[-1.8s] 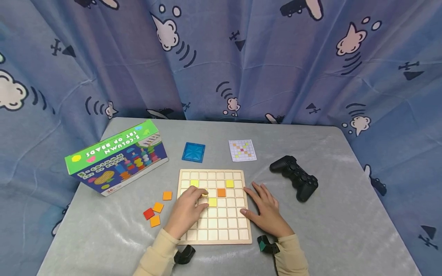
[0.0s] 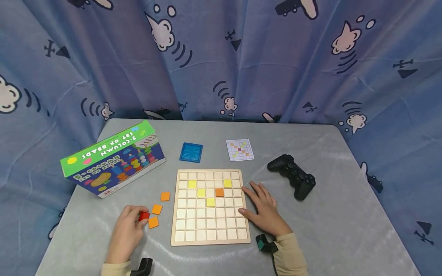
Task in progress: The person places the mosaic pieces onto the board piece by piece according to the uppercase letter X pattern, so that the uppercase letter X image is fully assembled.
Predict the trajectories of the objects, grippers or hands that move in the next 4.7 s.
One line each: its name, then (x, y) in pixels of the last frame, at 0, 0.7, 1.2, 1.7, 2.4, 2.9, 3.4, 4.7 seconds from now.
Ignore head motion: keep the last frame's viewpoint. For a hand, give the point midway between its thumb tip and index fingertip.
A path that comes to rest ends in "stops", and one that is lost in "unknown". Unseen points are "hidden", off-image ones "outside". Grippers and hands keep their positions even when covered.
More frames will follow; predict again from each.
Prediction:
red square tile: (144, 216) (146, 210) (167, 203) (195, 205) (201, 209) stops
left hand: (156, 214) (155, 207) (177, 200) (204, 204) (209, 211) stops

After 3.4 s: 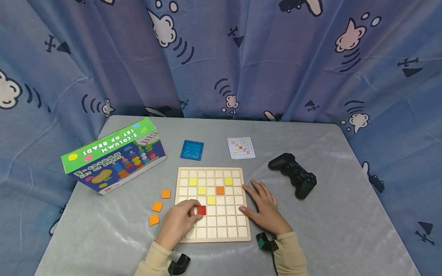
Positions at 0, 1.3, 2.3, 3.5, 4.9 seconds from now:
orange square tile: (166, 194) (166, 194) (166, 193) (167, 191) (218, 209)
left hand: (210, 211) (210, 211) (178, 193) (176, 190) (227, 209)

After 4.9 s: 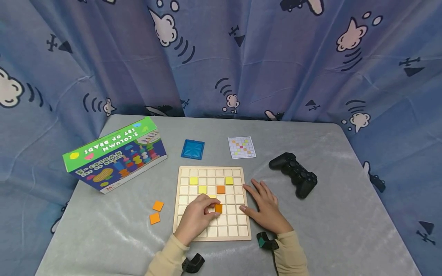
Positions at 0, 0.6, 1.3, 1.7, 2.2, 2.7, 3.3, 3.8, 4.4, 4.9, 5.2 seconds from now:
orange square tile: (155, 219) (155, 219) (155, 219) (155, 219) (155, 219) (155, 219) (155, 219) (154, 220) (160, 219) (182, 217) (189, 219)
left hand: (228, 208) (228, 209) (229, 209) (230, 209) (230, 209) (211, 208) (168, 216) (166, 217) (168, 218) (190, 216) (198, 220)

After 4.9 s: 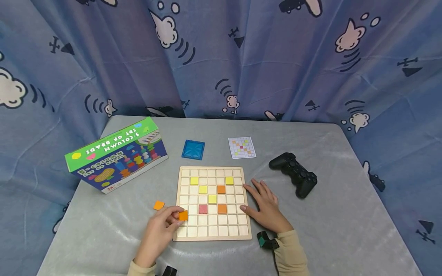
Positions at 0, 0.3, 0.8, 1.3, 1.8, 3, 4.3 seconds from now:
orange square tile: (183, 216) (190, 218) stops
left hand: (191, 216) (199, 219) (199, 221) (199, 220) (200, 221) (200, 220) (167, 205)

